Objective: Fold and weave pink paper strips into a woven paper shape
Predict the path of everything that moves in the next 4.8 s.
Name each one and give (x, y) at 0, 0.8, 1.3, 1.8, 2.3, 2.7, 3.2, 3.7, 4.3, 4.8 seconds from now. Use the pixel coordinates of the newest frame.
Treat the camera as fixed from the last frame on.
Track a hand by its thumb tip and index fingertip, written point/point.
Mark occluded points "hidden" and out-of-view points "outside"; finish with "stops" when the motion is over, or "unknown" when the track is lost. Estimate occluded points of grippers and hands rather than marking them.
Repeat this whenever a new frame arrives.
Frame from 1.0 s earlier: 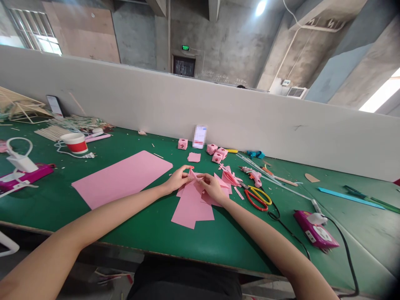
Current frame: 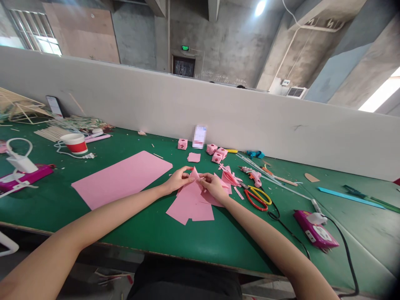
right hand: (198, 179)/(198, 178) (201, 175)/(199, 178) (201, 175)/(201, 177) (198, 179)/(195, 179) (196, 181)/(194, 178) (195, 182)/(197, 183) (194, 183)/(198, 185) (192, 182)/(197, 187) (192, 184)/(199, 187) (197, 179)/(199, 181)

